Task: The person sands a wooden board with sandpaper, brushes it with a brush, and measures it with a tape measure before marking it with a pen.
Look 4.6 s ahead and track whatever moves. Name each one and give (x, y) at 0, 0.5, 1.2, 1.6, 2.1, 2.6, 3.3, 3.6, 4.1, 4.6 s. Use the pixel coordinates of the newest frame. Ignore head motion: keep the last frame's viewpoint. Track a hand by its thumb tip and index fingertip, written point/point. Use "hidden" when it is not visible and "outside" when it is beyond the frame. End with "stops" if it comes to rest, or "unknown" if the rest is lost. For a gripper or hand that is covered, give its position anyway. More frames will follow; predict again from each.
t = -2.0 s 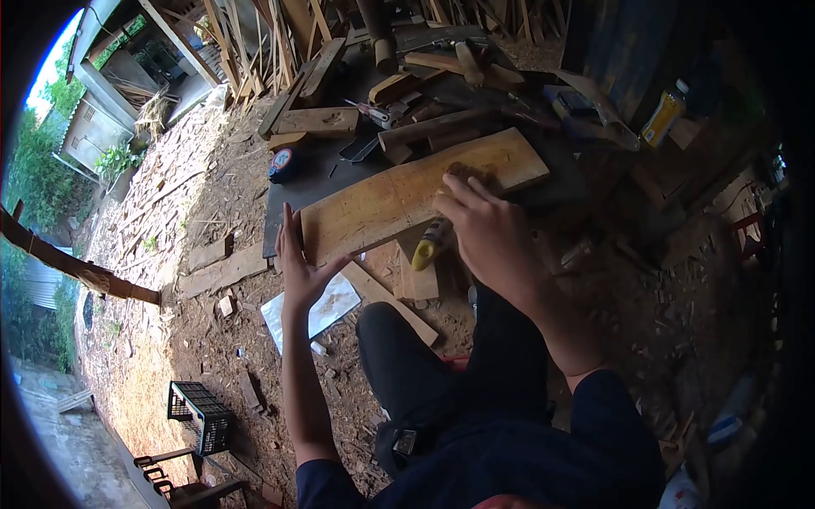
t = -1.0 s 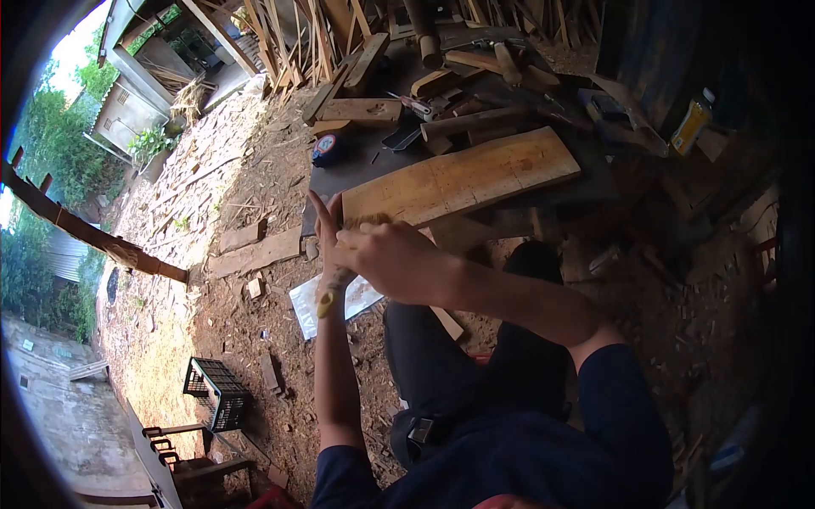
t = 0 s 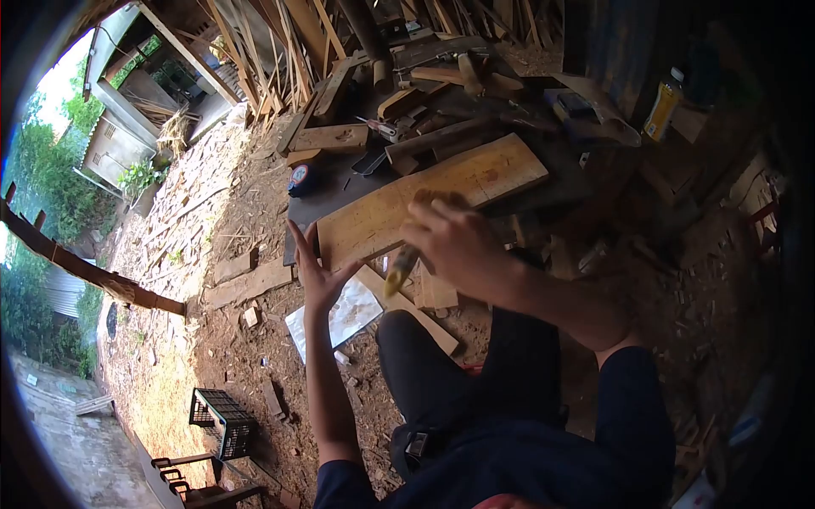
yellow-handled paintbrush: (410, 253) (463, 203) (597, 251) (620, 283) (607, 287) (605, 285) (591, 257) (417, 244) (364, 244) (339, 319)
left hand: (361, 261)/(286, 221) (362, 260)/(291, 218) (338, 268)/(341, 244) (331, 285)/(327, 271) (305, 236)/(326, 250) (347, 232)/(301, 218) (393, 257)/(355, 187) (389, 271)/(334, 200) (368, 276)/(307, 214) (361, 270)/(301, 211)
right hand: (431, 235)/(421, 220) (482, 197)/(475, 179) (586, 251)/(574, 248) (615, 284)/(609, 276) (600, 287)/(592, 280) (601, 285)/(595, 278) (588, 261)/(577, 253) (439, 222)/(422, 214) (370, 240)/(361, 237) (339, 297)/(328, 295)

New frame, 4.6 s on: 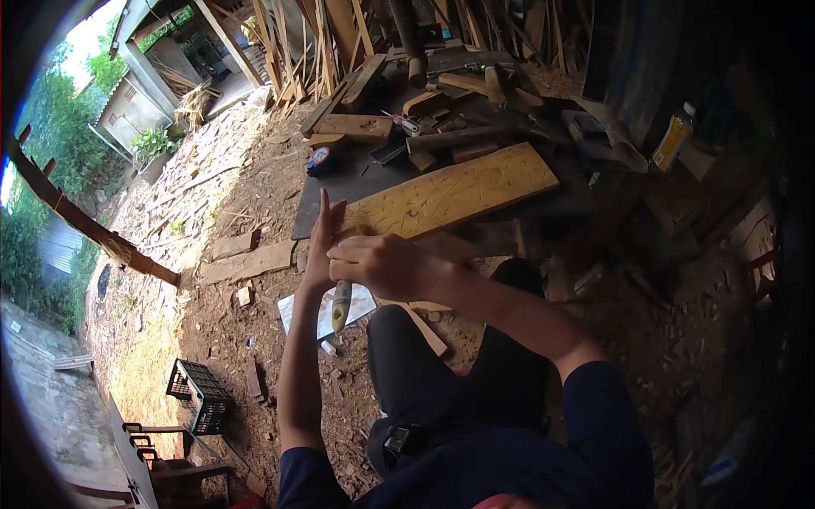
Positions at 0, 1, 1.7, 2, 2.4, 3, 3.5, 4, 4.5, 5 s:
yellow-handled paintbrush: (343, 290) (447, 172) (457, 173) (441, 183) (454, 166) (460, 187) (453, 199) (434, 165) (366, 227) (327, 289)
right hand: (347, 269)/(336, 265) (460, 185)/(457, 179) (485, 175)/(481, 165) (471, 170)/(472, 162) (476, 163)/(474, 157) (484, 181)/(481, 173) (474, 193)/(471, 185) (452, 186)/(444, 183) (381, 224)/(376, 218) (337, 264)/(332, 258)

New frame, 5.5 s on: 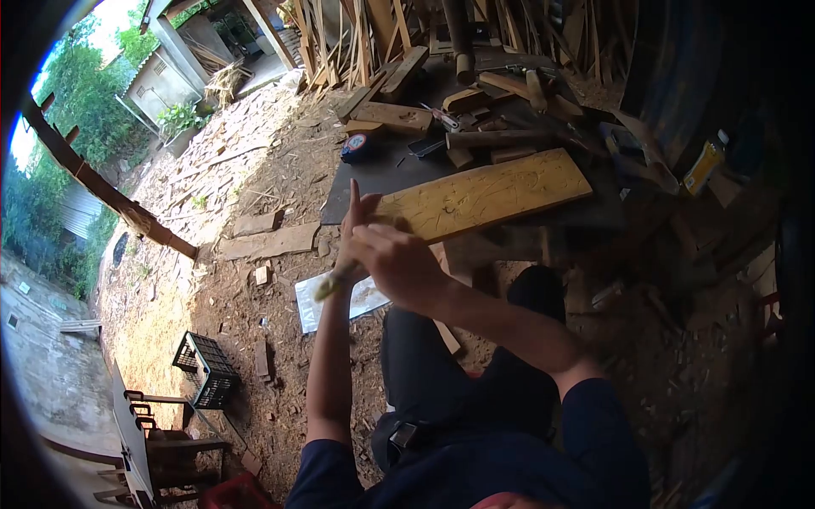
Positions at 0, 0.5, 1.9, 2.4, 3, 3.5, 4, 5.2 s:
wooden board: (481, 199) (480, 197) (481, 197) (479, 197) (498, 184) (480, 196) (486, 195) (473, 200)
yellow-handled paintbrush: (341, 272) (361, 273) (526, 152) (539, 183) (450, 186) (392, 267) (394, 226) (505, 191)
left hand: (393, 230)/(349, 182) (403, 244)/(351, 179) (413, 251)/(357, 177) (408, 250)/(355, 179) (411, 251)/(358, 179) (402, 240)/(349, 179) (410, 248)/(356, 178) (411, 250)/(351, 178)
right hand: (359, 252)/(356, 251) (392, 248)/(382, 244) (543, 166)/(538, 159) (544, 193)/(539, 183) (448, 194)/(448, 193) (379, 258)/(373, 252) (391, 221)/(387, 218) (520, 189)/(512, 177)

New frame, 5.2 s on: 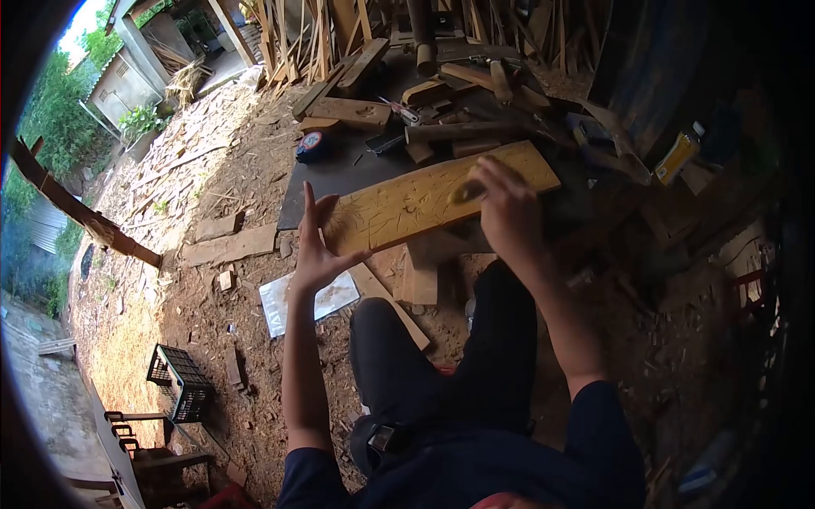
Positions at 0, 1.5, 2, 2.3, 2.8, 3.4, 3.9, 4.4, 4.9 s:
yellow-handled paintbrush: (470, 190) (346, 180) (354, 170) stops
blue tape measure: (311, 146) (311, 146) (311, 146) (318, 142) (296, 165) (411, 338) (389, 315) (383, 340) (405, 331)
left hand: (372, 254)/(305, 181) (300, 206)/(296, 197) (312, 158)/(280, 146) (331, 154)/(302, 156) (306, 184)/(279, 150) (415, 363)/(388, 309) (333, 331)/(367, 296) (334, 370)/(353, 323) (397, 352)/(347, 308)
right hand: (485, 185)/(477, 174) (486, 219)/(481, 205) (488, 217)/(483, 206) (490, 216)/(485, 206) (488, 215)/(483, 207) (430, 312)/(418, 294) (387, 348)/(385, 291) (377, 366)/(375, 313) (395, 349)/(388, 309)

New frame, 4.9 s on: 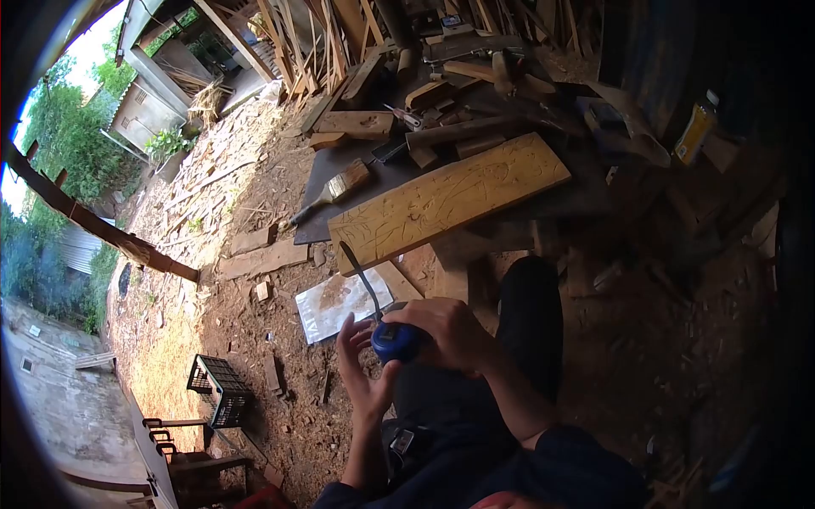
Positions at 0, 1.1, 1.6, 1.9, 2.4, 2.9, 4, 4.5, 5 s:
blue tape measure: (397, 341) (371, 359) (340, 355) (293, 358) (283, 356) (280, 334) (284, 334) (273, 311) (269, 288)
left hand: (400, 360)/(356, 317) (371, 374)/(375, 339) (337, 356)/(330, 332) (289, 351)/(281, 337) (281, 346)/(271, 335) (279, 325)/(269, 314) (278, 327)/(285, 317) (282, 299)/(278, 294) (284, 281)/(278, 271)
right hand: (399, 357)/(390, 318) (380, 362)/(398, 352) (443, 327)/(460, 327) (580, 239)/(576, 250) (584, 228)/(580, 252) (590, 226)/(582, 250) (594, 228)/(584, 248) (601, 225)/(582, 241) (562, 226)/(549, 229)

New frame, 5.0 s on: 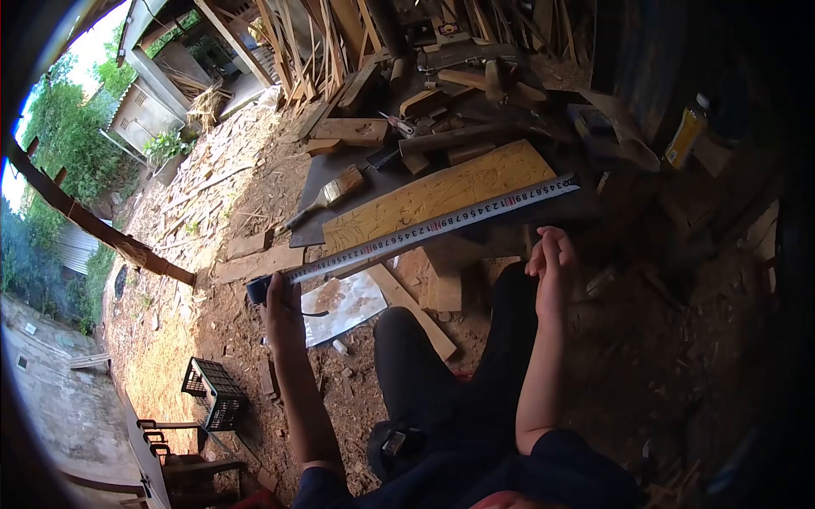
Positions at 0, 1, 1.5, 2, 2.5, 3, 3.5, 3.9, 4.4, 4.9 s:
blue tape measure: (265, 289) (280, 269) (280, 271) (286, 267) (282, 269) (269, 275) stops
left hand: (279, 282)/(274, 273) (289, 258)/(287, 257) (288, 260)/(289, 259) (294, 258)/(300, 256) (289, 257)/(298, 257) (272, 264)/(281, 265) (267, 269)/(274, 270) (268, 272)/(275, 268) (272, 274)/(276, 263) (274, 266)/(277, 272)
right hand: (549, 230)/(537, 232) (453, 249)/(458, 206) (458, 242)/(460, 205) (463, 236)/(463, 202) stops

